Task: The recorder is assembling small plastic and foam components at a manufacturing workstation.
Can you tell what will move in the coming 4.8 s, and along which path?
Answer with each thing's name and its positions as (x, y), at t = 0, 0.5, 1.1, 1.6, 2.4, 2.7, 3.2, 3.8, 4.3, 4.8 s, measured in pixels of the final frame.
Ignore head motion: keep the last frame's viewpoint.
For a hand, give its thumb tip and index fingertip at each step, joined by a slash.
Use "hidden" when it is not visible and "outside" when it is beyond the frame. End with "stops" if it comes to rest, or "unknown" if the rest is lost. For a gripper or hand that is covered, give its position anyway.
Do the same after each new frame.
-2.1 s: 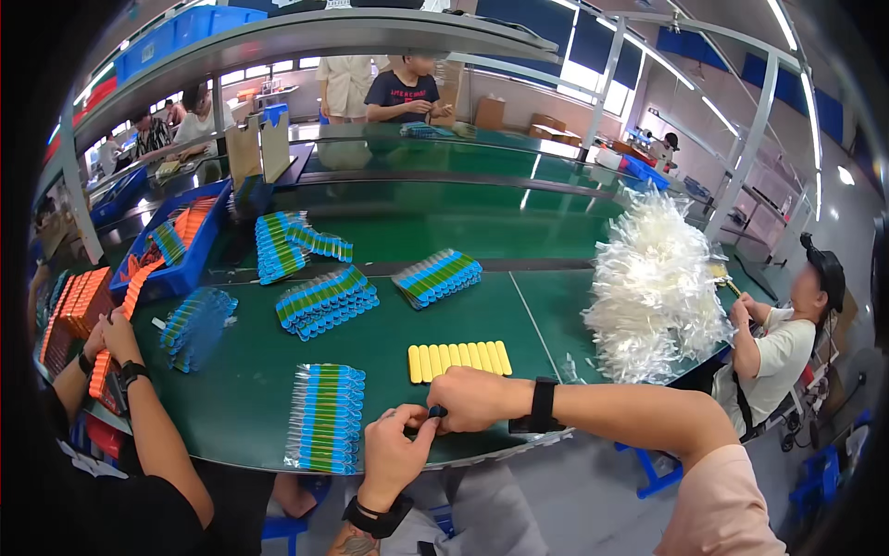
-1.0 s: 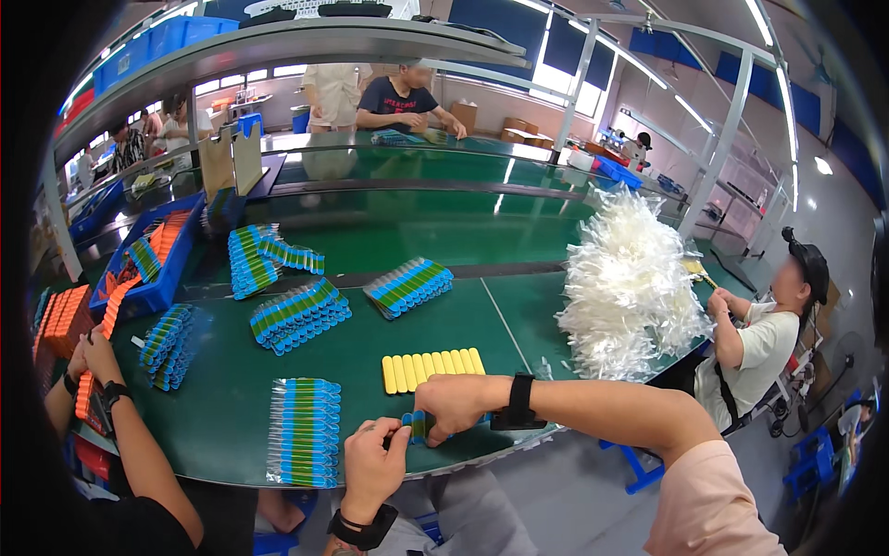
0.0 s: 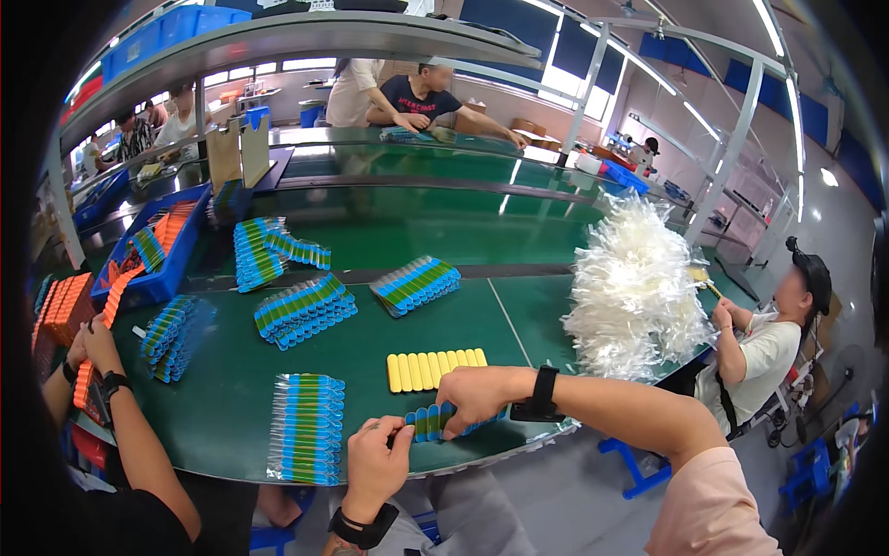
strip of yellow and blue foam files: (447, 420) (448, 421) (452, 418) (455, 421) (455, 424) (460, 426) (456, 420) (473, 449) (496, 487) (469, 468)
left hand: (409, 429)/(405, 428) (411, 429)/(406, 428) (410, 428)/(406, 428) (408, 429)/(404, 428) (404, 426)/(398, 410) (403, 426)/(402, 415) (422, 447)/(419, 418) (428, 478)/(428, 469) (424, 492)/(430, 489) (414, 490)/(404, 460)
right hand: (448, 438)/(455, 423) (460, 436)/(469, 420) (470, 429)/(476, 416) (467, 434)/(480, 416) (451, 409)/(490, 416) (449, 409)/(480, 402) (486, 439)/(479, 409) (515, 450)/(514, 445) (540, 468)/(528, 458) (516, 438)/(508, 429)

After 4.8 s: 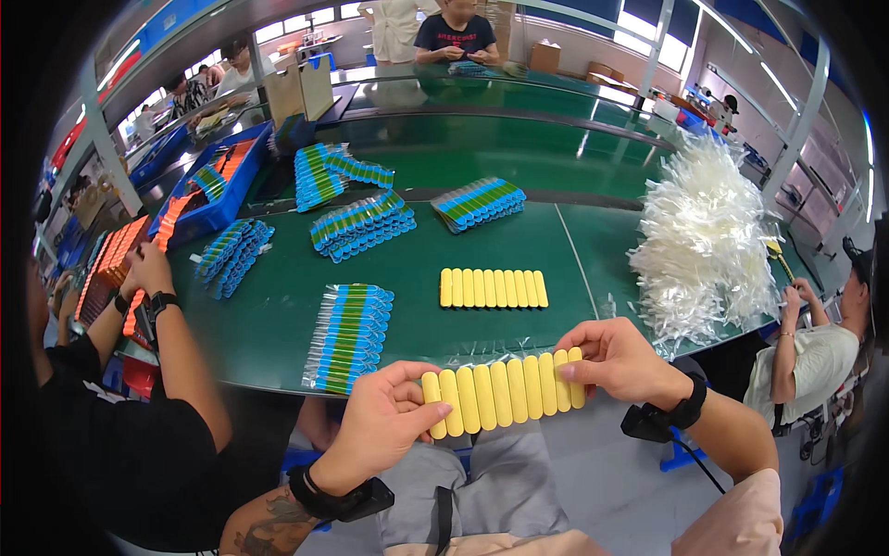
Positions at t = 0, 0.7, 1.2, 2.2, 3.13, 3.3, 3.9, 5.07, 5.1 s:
strip of yellow and blue foam files: (503, 392) (477, 359) (485, 298) (494, 290) stops
clear plastic film scrap: (489, 352) (489, 352) (489, 352) (489, 352) (459, 351) (462, 348) (770, 110) (670, 177) (667, 179)
left hand: (443, 409)/(439, 377) (419, 364)/(415, 338) (437, 299)/(431, 276) (458, 320)/(454, 263) (445, 323)/(436, 303) (448, 324)/(442, 309) (445, 336)/(442, 323) (470, 334)/(462, 323) (470, 334)/(461, 323)
right hand: (560, 368)/(554, 357) (546, 350)/(536, 337) (541, 296)/(533, 283) (532, 311)/(533, 267) (480, 353)/(477, 350) (475, 349)/(479, 345) (770, 90)/(770, 93) (670, 182)/(693, 180) (669, 181)/(692, 179)

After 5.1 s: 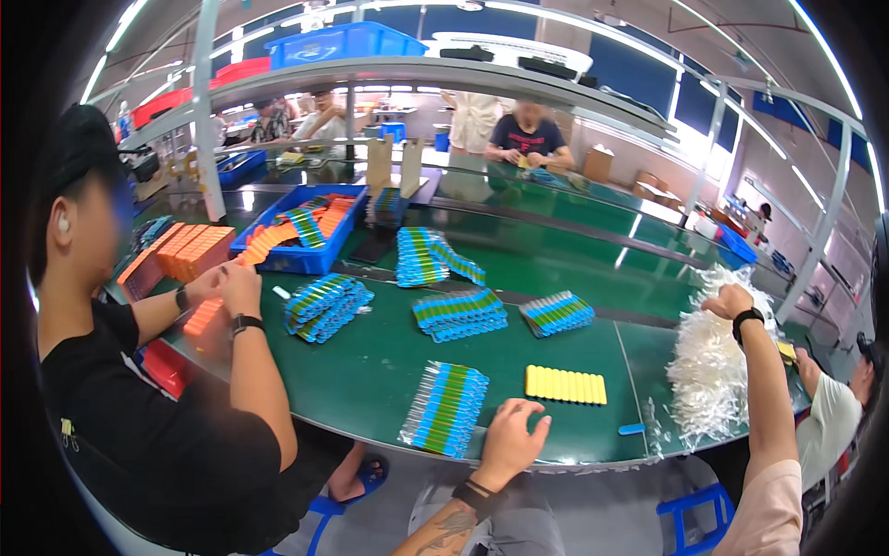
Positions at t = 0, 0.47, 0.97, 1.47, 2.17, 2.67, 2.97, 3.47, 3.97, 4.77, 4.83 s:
left hand: (546, 419)/(539, 410) (550, 421)/(544, 413) (554, 421)/(547, 415) (536, 422)/(530, 424) (545, 430)/(538, 431) (545, 431)/(537, 433) (545, 430)/(537, 432) (548, 429)/(539, 432) (554, 429)/(542, 436) (541, 432)/(530, 439) (541, 432)/(528, 439)
right hand: (705, 306)/(724, 303) (721, 290)/(728, 293) (619, 271)/(619, 252) (582, 181)/(587, 177) (620, 113)/(631, 100) (623, 117)/(641, 108) (618, 146)/(628, 135) (631, 260)/(634, 251) (637, 334)/(638, 329) (619, 343)/(621, 341) (620, 344)/(622, 341)

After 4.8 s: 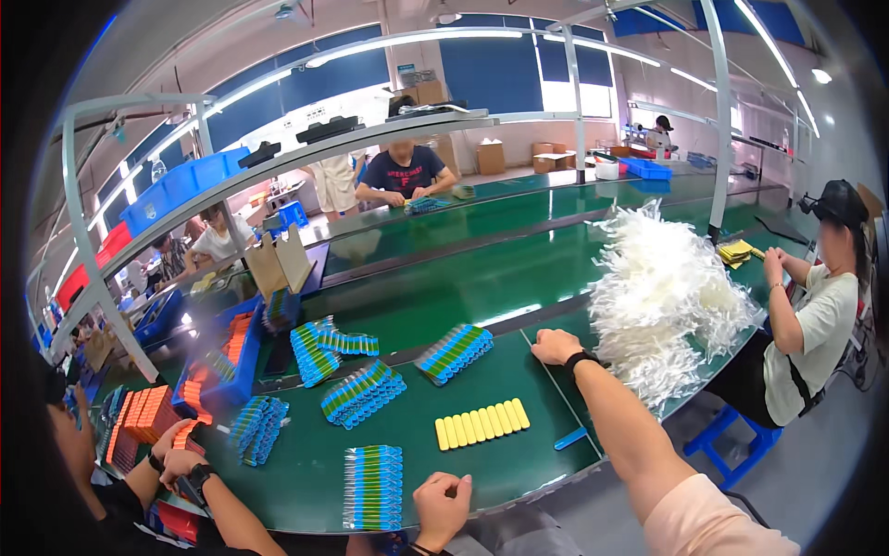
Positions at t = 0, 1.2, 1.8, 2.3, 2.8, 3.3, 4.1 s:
left hand: (470, 479)/(463, 488) (480, 472)/(471, 483) (472, 470)/(468, 481) (450, 475)/(448, 484) (460, 478)/(459, 487) outside (402, 553)/(374, 535)
right hand: (537, 347)/(541, 341) (540, 365)/(545, 347) (549, 378)/(551, 355) (494, 437)/(461, 421) (499, 437)/(500, 425) (397, 529)/(368, 509) (398, 528)/(373, 510)

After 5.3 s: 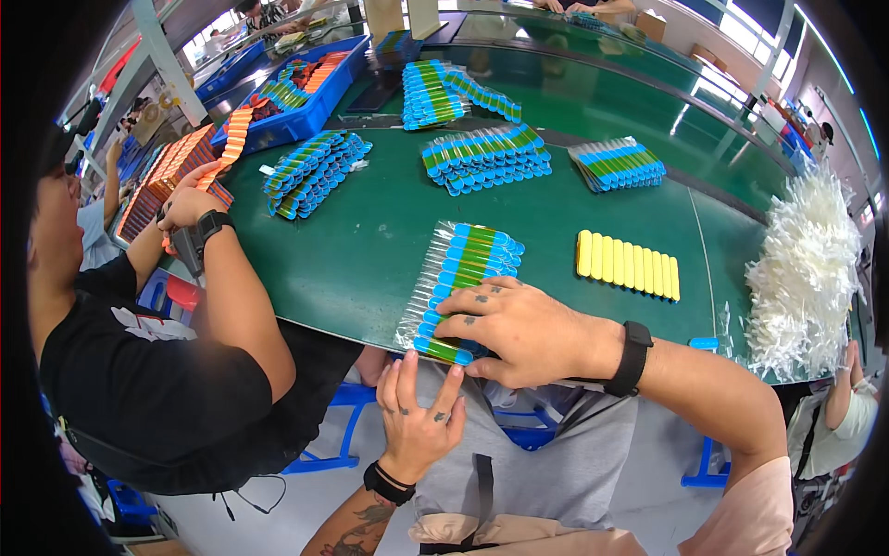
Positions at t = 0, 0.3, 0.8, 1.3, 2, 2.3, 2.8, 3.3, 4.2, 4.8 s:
strip of yellow and blue foam files: (461, 289) (463, 285) (465, 266) (453, 272) (410, 249) (412, 256) (545, 166) (648, 105) (599, 345) (604, 367)
stack of wrapped blue-green strips: (461, 292) (461, 292) (461, 292) (460, 314) (474, 304) (468, 301) (478, 282) (474, 278) (428, 277) (428, 277)
left hand: (457, 399)/(462, 367) (453, 390)/(444, 356) (458, 378)/(434, 346) (445, 372)/(448, 339) (461, 345)/(451, 318) (507, 357)/(488, 303) (522, 369)/(488, 303) (517, 371)/(491, 304) (545, 366)/(539, 339) (575, 341)/(574, 316)
right hand: (478, 360)/(443, 331) (467, 363)/(440, 328) (465, 253)/(460, 251) (465, 288)/(453, 279) (428, 252)/(414, 242) (419, 276)/(409, 253) (411, 206)/(407, 196) (641, 44)/(641, 50) (666, 320)/(673, 318) (661, 381)/(653, 344)

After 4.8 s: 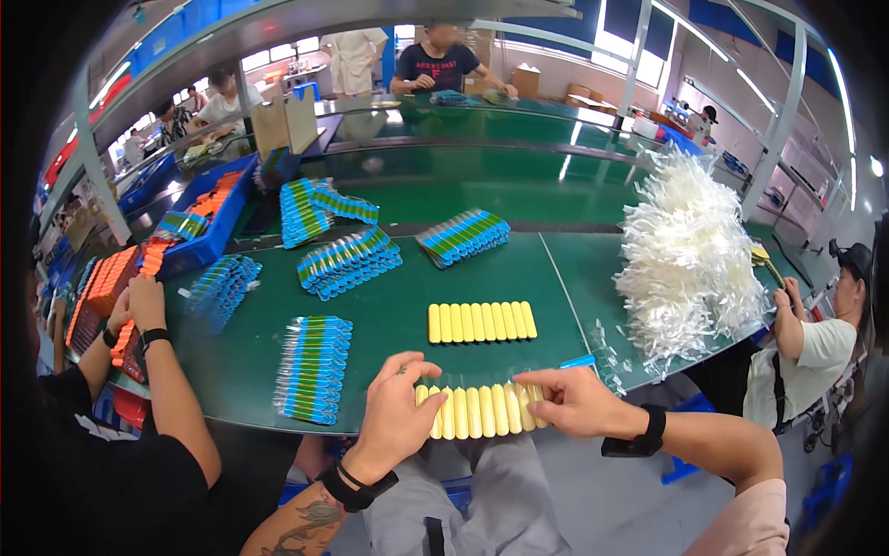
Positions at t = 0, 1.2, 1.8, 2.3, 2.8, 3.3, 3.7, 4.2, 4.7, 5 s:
strip of yellow and blue foam files: (479, 411) (487, 421) (489, 422) (491, 422) (489, 409) (471, 379) (478, 383) (484, 381) stops
left hand: (439, 395)/(433, 376) (405, 383)/(411, 374) (398, 381)/(398, 362) (407, 388)/(409, 371) (448, 433)/(445, 390) (440, 379)/(437, 375) (437, 372)/(435, 380) (436, 372)/(433, 381) (436, 374)/(434, 378) (432, 371)/(430, 359)
right hand: (535, 408)/(520, 380) (451, 394)/(464, 385) (452, 398)/(461, 388) (450, 395)/(459, 388) (561, 387)/(571, 377) (481, 381)/(483, 355) (448, 382)/(462, 377) (458, 385)/(488, 377) (488, 375)/(526, 371) (496, 368)/(531, 373)

